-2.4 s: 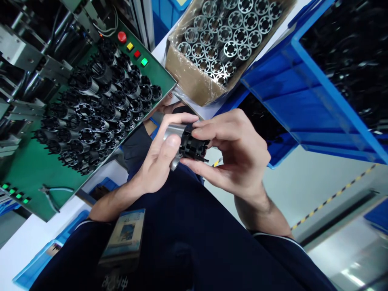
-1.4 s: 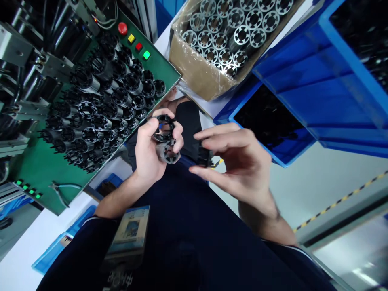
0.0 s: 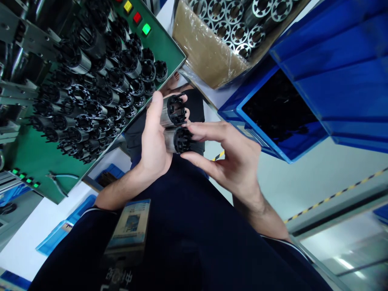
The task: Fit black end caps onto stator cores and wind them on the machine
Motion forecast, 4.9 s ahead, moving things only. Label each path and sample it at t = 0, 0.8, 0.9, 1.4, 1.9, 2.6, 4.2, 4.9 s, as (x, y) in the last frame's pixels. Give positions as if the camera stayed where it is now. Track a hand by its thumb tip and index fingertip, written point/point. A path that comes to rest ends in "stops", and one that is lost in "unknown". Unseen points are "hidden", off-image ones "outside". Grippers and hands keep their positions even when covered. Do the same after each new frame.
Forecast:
silver stator core: (167, 112) (140, 118) (151, 128) (171, 136) (172, 138) (192, 135) (163, 126) (155, 122)
silver stator core: (172, 141) (183, 148) (174, 151) (173, 148) (172, 151) (191, 156) (178, 151) (173, 149)
black plastic end cap: hidden hidden hidden hidden hidden (284, 113) (176, 127) (172, 120)
black plastic end cap: hidden hidden hidden hidden hidden (294, 111) (239, 126) (186, 147)
left hand: (152, 82)/(178, 101) (159, 92)/(181, 104) (169, 95)/(187, 110) (163, 128)/(177, 132) (167, 130)/(178, 134) (192, 119)/(203, 126) (179, 119)/(183, 121) (169, 118)/(185, 113)
right hand: (178, 161)/(182, 135) (173, 158)/(181, 135) (170, 160)/(173, 140) (250, 111)/(254, 99) (249, 114)/(250, 100) (282, 106)/(280, 102) (219, 147)/(267, 111) (184, 163)/(183, 144)

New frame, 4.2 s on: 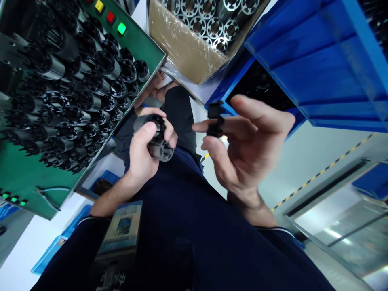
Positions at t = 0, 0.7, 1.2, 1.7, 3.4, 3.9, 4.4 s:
silver stator core: (144, 127) (130, 123) (143, 121) hidden hidden hidden hidden
silver stator core: (162, 150) (153, 149) (154, 146) hidden hidden hidden hidden
black plastic end cap: (157, 127) (147, 120) (152, 119) hidden hidden hidden hidden
black plastic end cap: (215, 120) (169, 145) (166, 143) hidden hidden hidden hidden
left hand: (158, 117)/(164, 119) (141, 117)/(162, 111) (128, 105)/(157, 109) unknown
right hand: (202, 142)/(233, 102) (170, 162)/(163, 143) (161, 156)/(158, 146) unknown

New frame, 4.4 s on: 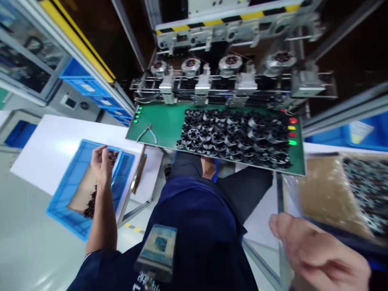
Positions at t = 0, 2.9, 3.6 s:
blue-handled cutting pliers: (147, 132) (147, 132) (182, 148)
left hand: (105, 148)/(105, 149) (143, 134)/(140, 135) (180, 155)/(184, 155)

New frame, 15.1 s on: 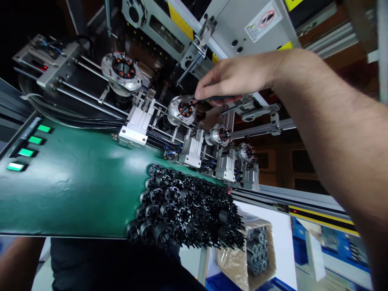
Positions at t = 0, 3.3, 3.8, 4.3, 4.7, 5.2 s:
blue-handled cutting pliers: (206, 100) (134, 54) (235, 236) (194, 220) (199, 217) (199, 217)
copper-wound stator: (123, 66) (123, 66) (123, 66) (123, 66) (111, 61) (112, 57)
right hand: (196, 97)/(202, 104) (128, 46)/(143, 61) outside/(270, 245) (203, 235)/(200, 209) (184, 124)/(187, 106) (174, 132)/(179, 121)

